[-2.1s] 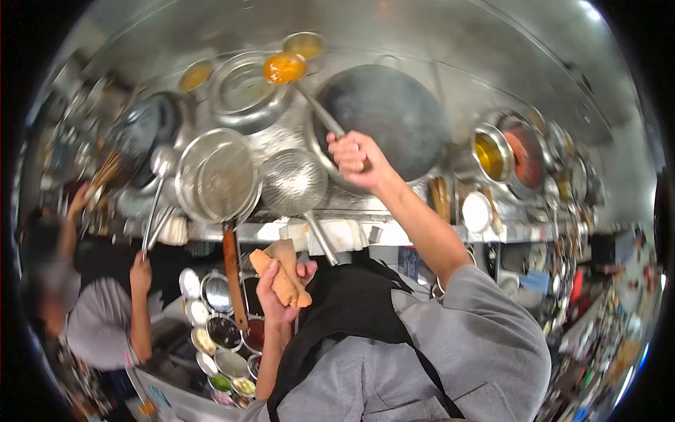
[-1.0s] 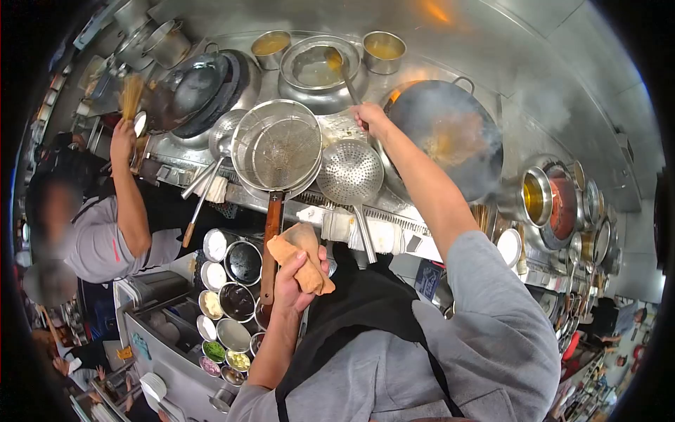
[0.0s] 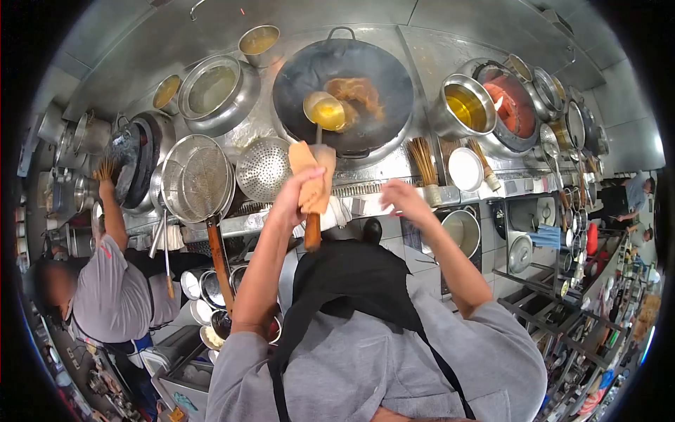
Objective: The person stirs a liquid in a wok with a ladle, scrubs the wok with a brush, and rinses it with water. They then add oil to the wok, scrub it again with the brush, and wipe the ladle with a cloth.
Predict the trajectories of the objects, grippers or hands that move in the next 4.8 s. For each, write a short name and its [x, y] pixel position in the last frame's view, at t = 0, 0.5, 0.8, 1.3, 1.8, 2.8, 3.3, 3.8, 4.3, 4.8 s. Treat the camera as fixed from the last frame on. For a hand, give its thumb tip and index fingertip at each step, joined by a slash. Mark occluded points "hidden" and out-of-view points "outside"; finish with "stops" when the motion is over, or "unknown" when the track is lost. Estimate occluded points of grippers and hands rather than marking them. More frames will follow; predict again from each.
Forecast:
long steel ladle with wooden grip: [323, 111] [214, 83] [223, 81] [217, 91] [334, 116] [350, 113] [370, 112] [341, 107] [326, 85] [291, 133]
folded orange cloth: [312, 176] [240, 136] [213, 109] [200, 131] [306, 171] [346, 176] [360, 161] [364, 181] [342, 217] [343, 249]
bamboo wok brush: [424, 169] [425, 164] [440, 173] [459, 153] [383, 87] [365, 116] [365, 115] [378, 116] [399, 88] [373, 121]
left hand: [320, 168]/[322, 171] [245, 132]/[238, 132] [222, 107]/[220, 115] [196, 123]/[203, 127] [306, 162]/[317, 169] [342, 168]/[354, 173] [353, 149]/[370, 158] [371, 176]/[367, 172] [347, 230]/[333, 211] [349, 258]/[334, 249]
right hand: [383, 190]/[382, 193] [424, 190]/[436, 181] [438, 208]/[447, 196] [456, 199]/[465, 180] [405, 115]/[410, 94] [387, 120]/[384, 112] [386, 126]/[381, 118] [403, 125]/[398, 113] [419, 103]/[418, 85] [400, 127]/[395, 113]

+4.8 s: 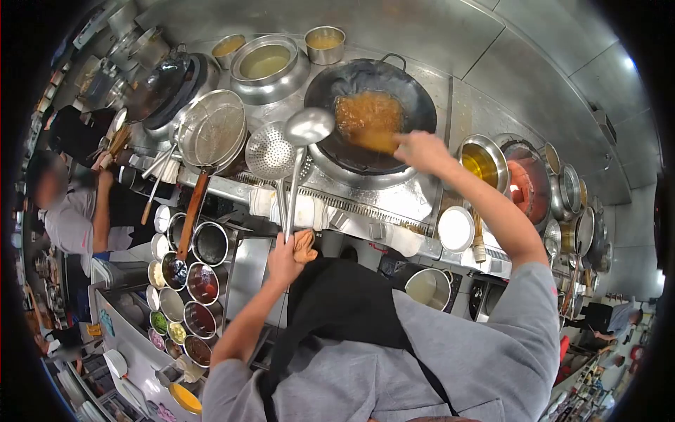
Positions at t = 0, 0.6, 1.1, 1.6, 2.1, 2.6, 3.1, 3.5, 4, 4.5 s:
long steel ladle with wooden grip: [309, 127] [283, 157] stops
folded orange cloth: [304, 246] [309, 221] [347, 165] [346, 166] [345, 166] [346, 165] [344, 165] [344, 163] [326, 168] [360, 139]
bamboo wok brush: [381, 141] [391, 112] [360, 117] [399, 115] [404, 135] [370, 145] [335, 119] [391, 100] [407, 168] [402, 158]
large black wok: [370, 116] [370, 116] [370, 116] [369, 116] [371, 115] [371, 116] [369, 115] [369, 114] [363, 119] [395, 110]
left hand: [305, 258]/[295, 242] [324, 224]/[308, 209] [351, 158]/[345, 162] [352, 159]/[342, 162] [349, 157]/[339, 161] [346, 161]/[337, 164] [352, 156]/[344, 159] [349, 157]/[335, 159] [334, 164]/[314, 160] [374, 148]/[342, 132]
right hand: [401, 154]/[402, 140] [406, 120]/[410, 119] [373, 121]/[379, 120] [410, 122]/[414, 114] [420, 150]/[420, 145] [393, 166]/[391, 159] [348, 136]/[349, 129] [398, 111]/[399, 109] [420, 189]/[422, 171] [410, 182]/[417, 164]

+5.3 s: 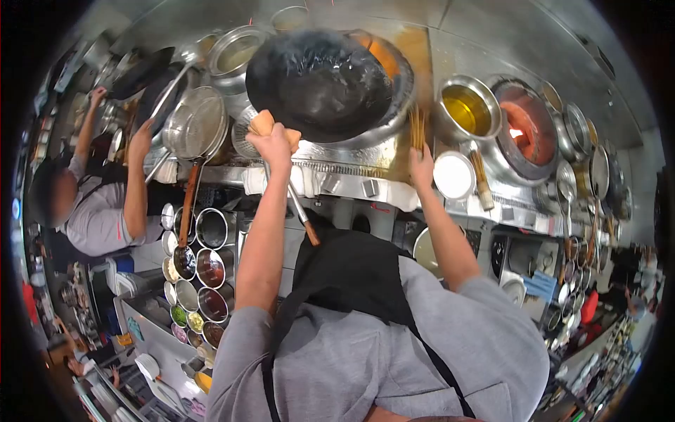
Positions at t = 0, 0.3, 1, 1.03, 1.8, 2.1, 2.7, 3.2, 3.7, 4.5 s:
folded orange cloth: [272, 129] [276, 108] [278, 117] [281, 119] [320, 139] [308, 117] [303, 210] [239, 320] [238, 354] [217, 334]
bamboo wok brush: [418, 134] [414, 152] [414, 157] [414, 157] [416, 156] [416, 156] [417, 163] stops
large black wok: [319, 85] [307, 76] [310, 77] [312, 77] [337, 83] [314, 79] stops
left hand: [279, 124]/[262, 128] [287, 105]/[261, 115] [291, 108]/[267, 123] [293, 110]/[269, 124] [317, 131]/[319, 133] [309, 110]/[293, 118] [306, 196]/[303, 191] [219, 331]/[223, 313] [230, 357]/[231, 344] [214, 331]/[214, 320]
right hand: [413, 149]/[424, 141] [408, 173]/[422, 161] [411, 188]/[422, 167] [411, 188]/[422, 167] [410, 186]/[423, 166] [410, 187]/[422, 167] [376, 189]/[381, 174] [244, 315]/[233, 305] [235, 353]/[228, 344] [405, 306]/[405, 306]

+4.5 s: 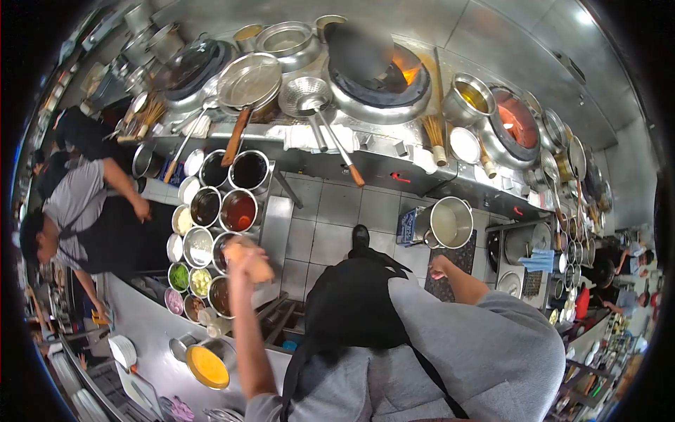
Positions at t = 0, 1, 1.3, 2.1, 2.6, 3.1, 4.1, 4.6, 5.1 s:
long steel ladle with wooden grip: [311, 103] [311, 103] [311, 103] [312, 103] [303, 50] [285, 40] [312, 66] [310, 106] [310, 106]
folded orange cloth: [251, 261] [329, 121] [355, 84] [372, 101] [337, 81] [271, 94] [326, 80] [375, 100] [377, 96]
bamboo wok brush: [435, 139] [435, 139] [435, 139] [435, 139] [435, 139] [435, 139] [435, 139] [435, 139] [414, 68]
large black wok: [361, 55] [361, 55] [361, 55] [372, 66] [379, 69] stops
right hand: [428, 269]/[428, 270] [412, 166]/[412, 170] [407, 190]/[408, 175] [349, 162]/[353, 160] [337, 87]/[337, 87] [299, 38]/[299, 38] [367, 130]/[369, 128] [428, 138]/[436, 131] [426, 84]/[430, 72]

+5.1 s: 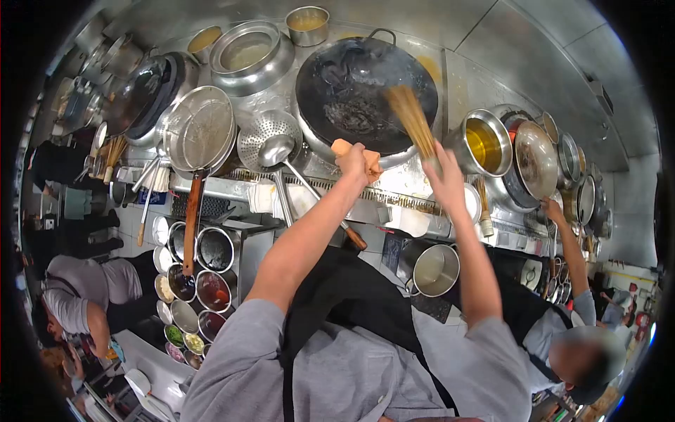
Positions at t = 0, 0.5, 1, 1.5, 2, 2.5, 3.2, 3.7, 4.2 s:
folded orange cloth: [358, 157] [351, 155] [350, 152] [351, 155] [343, 149] stops
bamboo wok brush: [413, 123] [344, 102] [348, 113] [348, 109] [339, 105] [334, 123] [351, 72] [348, 85] [342, 97]
left hand: [362, 149]/[357, 157] [358, 144]/[355, 149] [358, 145]/[357, 149] [359, 146]/[358, 150] [353, 143]/[346, 149] [357, 142]/[340, 153] [356, 147]/[347, 151] [351, 142]/[347, 148] [348, 147]/[343, 150]
right hand: [426, 169]/[436, 145] [358, 117]/[359, 108] [363, 132]/[362, 122] [367, 126]/[364, 115] [351, 124]/[346, 107] [353, 135]/[348, 117] [350, 90]/[359, 79] [356, 98]/[360, 90] [354, 110]/[352, 99]

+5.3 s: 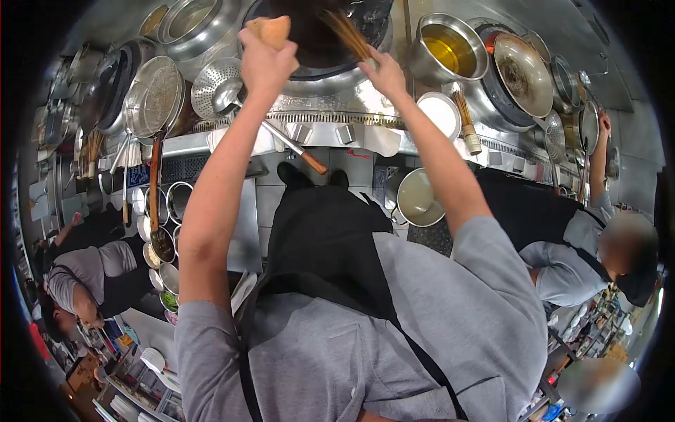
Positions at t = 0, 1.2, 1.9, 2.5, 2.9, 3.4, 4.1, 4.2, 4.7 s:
long steel ladle with wooden grip: [227, 95] [227, 95] [178, 4] outside outside [176, 5] [183, 7] [182, 15] outside
folded orange cloth: [270, 32] [236, 164] [136, 190] [137, 160] [143, 160] [150, 171] [140, 171] [136, 169] [194, 156]
bamboo wok brush: [350, 38] [379, 105] [379, 105] [379, 105] [379, 105] hidden hidden hidden hidden
large black wok: [319, 32] [306, 21] stops
left hand: [290, 42]/[256, 34] [238, 149]/[250, 151] [130, 183]/[142, 172] [129, 148]/[146, 133] [140, 148]/[150, 143] [148, 165]/[157, 158] [137, 165]/[148, 154] [134, 161]/[144, 153] [197, 147]/[201, 140]
right hand: [364, 65]/[374, 46] [352, 170]/[356, 169] [212, 27]/[218, 26] [191, 6]/[194, 3] [206, 12]/[209, 11] [188, 10]/[184, 15] [195, 30]/[198, 30] [191, 29]/[192, 31] [194, 16]/[192, 15]

